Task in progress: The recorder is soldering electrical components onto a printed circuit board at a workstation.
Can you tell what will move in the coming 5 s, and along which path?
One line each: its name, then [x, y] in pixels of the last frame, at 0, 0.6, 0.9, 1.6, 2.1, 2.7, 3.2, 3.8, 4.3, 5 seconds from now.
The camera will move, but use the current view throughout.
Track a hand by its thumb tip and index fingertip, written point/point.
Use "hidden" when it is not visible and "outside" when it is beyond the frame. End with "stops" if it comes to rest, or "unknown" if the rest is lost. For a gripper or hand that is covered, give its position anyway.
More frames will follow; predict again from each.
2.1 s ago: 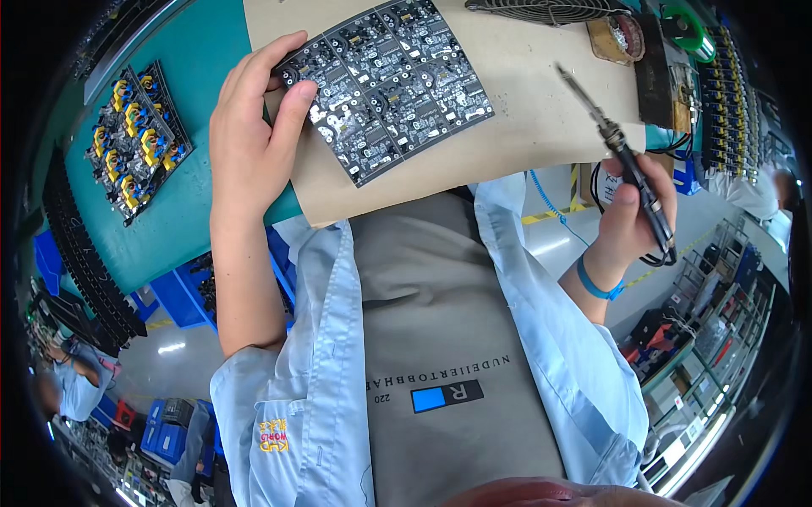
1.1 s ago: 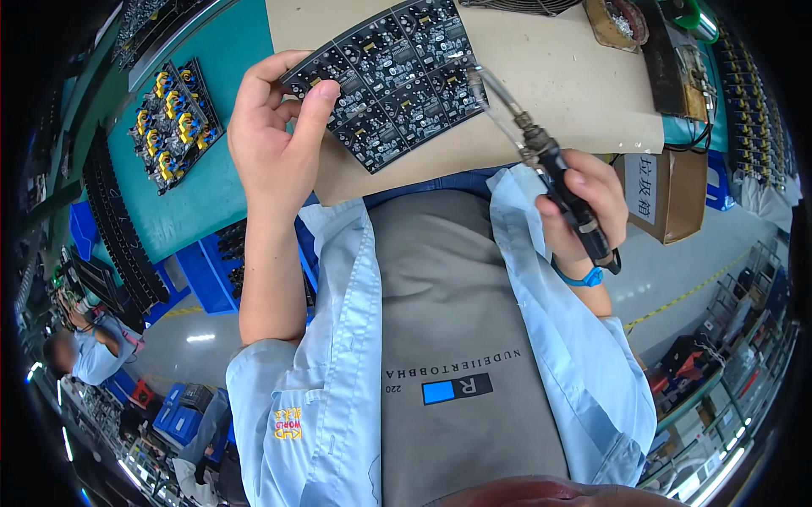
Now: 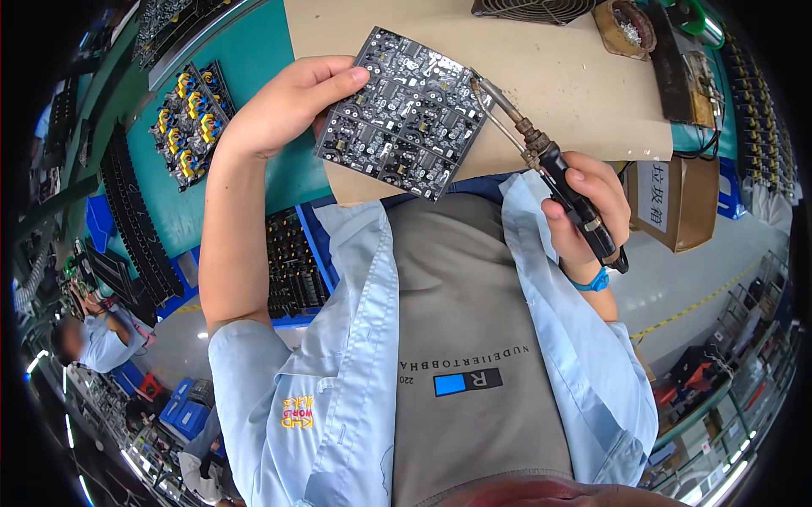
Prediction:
black circuit board panel: [406, 112] [399, 75] [393, 75] [393, 70] [390, 71] [390, 73] [388, 75] [384, 72] [383, 69] [386, 65]
black-handled soldering iron: [551, 162] [540, 141] [518, 139] [517, 135] [518, 135] [518, 134] [517, 136] [516, 136] [520, 138] [526, 140]
left hand: [364, 75]/[369, 95] [339, 82]/[359, 78] [339, 87]/[358, 80] [352, 94]/[360, 71] [353, 95]/[357, 67] [353, 95]/[357, 65] [356, 98]/[356, 63] [365, 105]/[356, 67] stops
right hand: [534, 200]/[561, 169] [521, 190]/[549, 152] [503, 185]/[524, 146] [502, 183]/[522, 142] unknown

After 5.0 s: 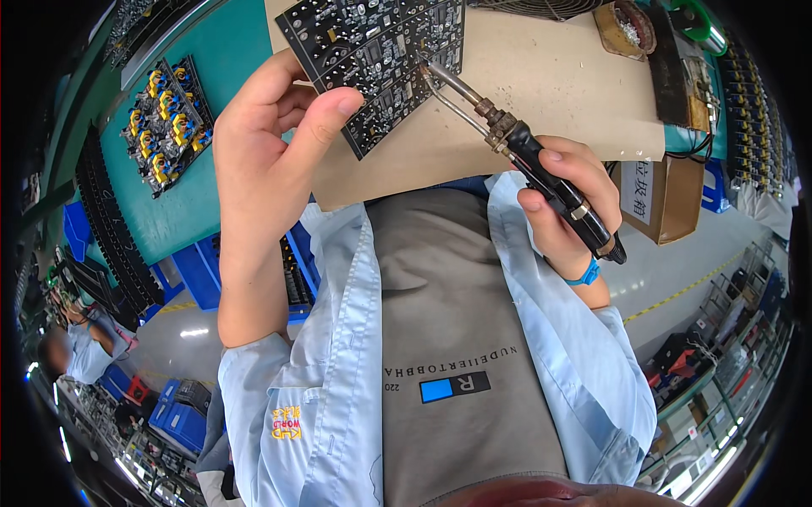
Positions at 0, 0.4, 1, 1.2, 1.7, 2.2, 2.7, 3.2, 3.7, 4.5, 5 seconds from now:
black circuit board panel: [376, 61] [361, 57] [367, 79] [370, 79] [371, 82] [388, 84] [395, 86] [399, 98] [382, 89] [397, 87] [395, 85]
black-handled soldering iron: [523, 144] [616, 166] [677, 121] [662, 111] [661, 132] [630, 156] [601, 156] [575, 145] [576, 130] [551, 128] [531, 120]
left hand: [355, 103]/[342, 59] [298, 76]/[314, 58] [286, 95]/[308, 77] [298, 95]/[317, 78] [305, 94]/[323, 81] [322, 94]/[338, 79] [325, 101]/[342, 79] [332, 106]/[349, 87] [327, 45]/[331, 31] [316, 23]/[329, 11] [306, 45]/[309, 20]
right hand: [508, 197]/[531, 156] [599, 209]/[626, 172] [679, 152]/[683, 130] [668, 128]/[672, 112] [653, 138]/[668, 126] [643, 205]/[652, 160] [600, 214]/[629, 167] [559, 195]/[594, 155] [555, 181]/[594, 141] [534, 175]/[559, 131] [524, 168]/[541, 118]

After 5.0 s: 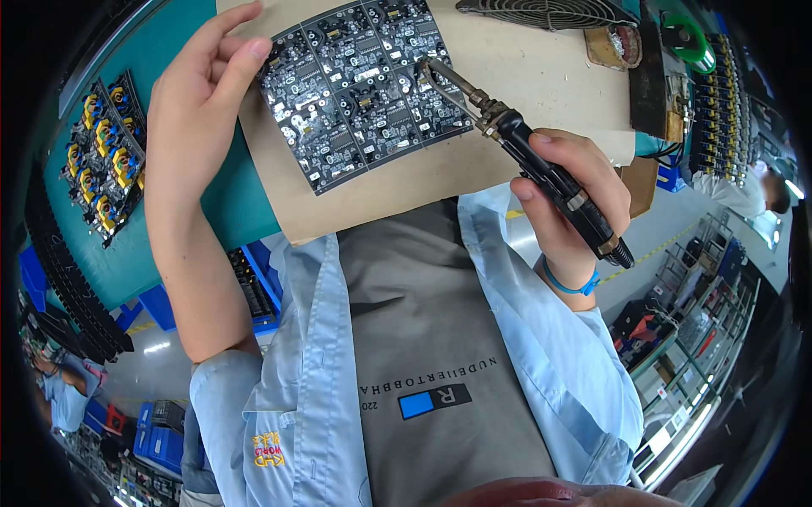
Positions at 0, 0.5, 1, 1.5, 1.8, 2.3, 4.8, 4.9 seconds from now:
black circuit board panel: [360, 90] [360, 90] [362, 89] [359, 89] [353, 88] [341, 90] [328, 50] [328, 52]
left hand: [260, 46]/[263, 15] [266, 99]/[252, 56] [266, 96]/[256, 40] [280, 95]/[250, 25] [269, 97]/[242, 24] [254, 84]/[233, 22] outside outside

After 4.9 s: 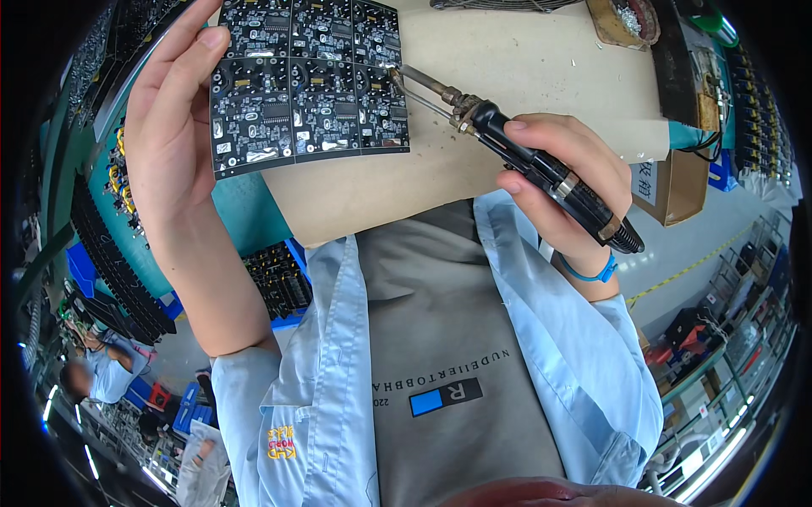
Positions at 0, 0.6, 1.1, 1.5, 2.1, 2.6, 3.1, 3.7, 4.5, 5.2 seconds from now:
black circuit board panel: [311, 75] [314, 82] [321, 84] [320, 83] [301, 87] [324, 99] [336, 107] [340, 113] stops
black-handled soldering iron: [502, 136] [501, 145] [502, 147] [503, 149] [559, 156] [692, 135] [601, 143] [498, 140] [505, 137] [564, 153]
left hand: [225, 29]/outside [238, 32]/outside [256, 32]/outside [254, 35]/outside [219, 67]/[214, 24] [242, 110]/[230, 73] [246, 110]/[240, 90] [251, 113]/[251, 97] [253, 115]/[252, 96] [247, 110]/[252, 91]

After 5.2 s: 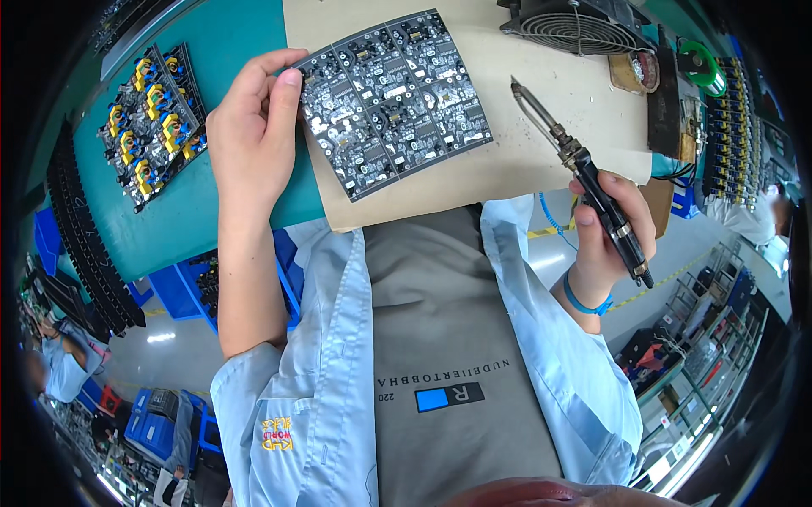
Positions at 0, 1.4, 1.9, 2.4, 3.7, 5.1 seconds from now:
black circuit board panel: [393, 101] [389, 102] [389, 102] hidden [400, 98] [410, 94]
black-handled soldering iron: [585, 170] [518, 146] [518, 146] [517, 145] [532, 146] [535, 150]
left hand: [296, 76]/[303, 60] [308, 80]/[313, 56] [312, 82]/[312, 56] unknown
right hand: [566, 206]/[598, 179] [514, 189]/[527, 146] [512, 192]/[526, 144] [512, 192]/[527, 144] [522, 189]/[539, 145] [524, 189]/[544, 144]

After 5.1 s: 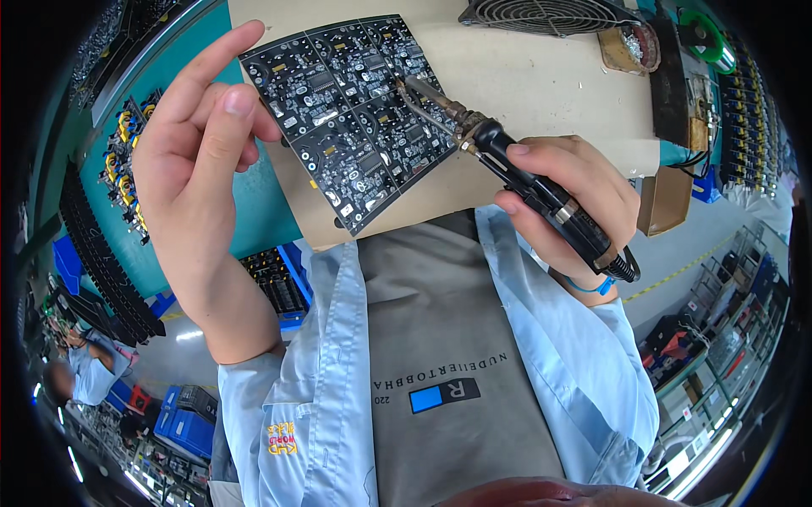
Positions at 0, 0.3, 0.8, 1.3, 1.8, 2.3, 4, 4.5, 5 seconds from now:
left hand: [237, 85]/[255, 34] [236, 85]/[255, 34] [240, 84]/[255, 33] [239, 83]/[256, 32] [240, 86]/[255, 35] [240, 103]/[249, 42] [241, 118]/[246, 59] unknown

